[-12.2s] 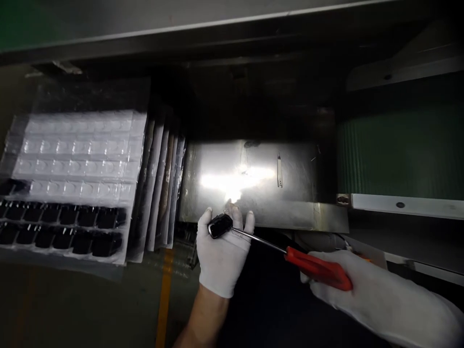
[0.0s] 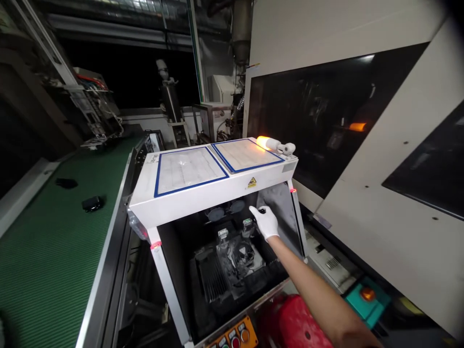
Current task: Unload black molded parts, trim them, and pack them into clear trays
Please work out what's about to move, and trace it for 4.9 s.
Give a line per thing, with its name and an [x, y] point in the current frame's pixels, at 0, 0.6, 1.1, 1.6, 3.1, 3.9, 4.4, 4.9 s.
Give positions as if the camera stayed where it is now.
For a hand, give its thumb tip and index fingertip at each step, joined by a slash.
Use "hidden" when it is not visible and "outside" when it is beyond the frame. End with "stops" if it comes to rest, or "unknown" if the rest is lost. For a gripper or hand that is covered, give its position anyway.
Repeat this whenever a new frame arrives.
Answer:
right hand: [250, 207]/[256, 212] [242, 211]/[245, 214] [241, 219]/[245, 218] [243, 221]/[245, 221] [241, 219]/[250, 205] [240, 215]/[244, 219] [241, 258]/[238, 247] outside

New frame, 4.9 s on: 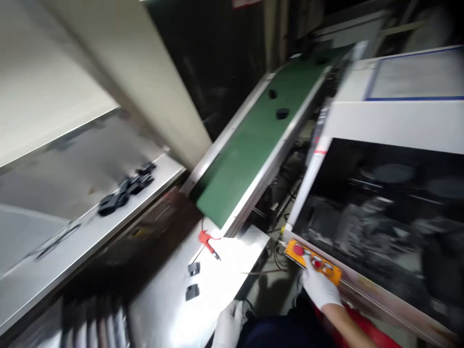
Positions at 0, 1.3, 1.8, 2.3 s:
black molded part: [192, 292] outside outside outside
small metal trimming knife: hidden [188, 265] [191, 267] [180, 254]
right hand: [307, 270]/[306, 258] [185, 266]/[193, 263] [189, 261]/[195, 259] [172, 255]/[178, 255]

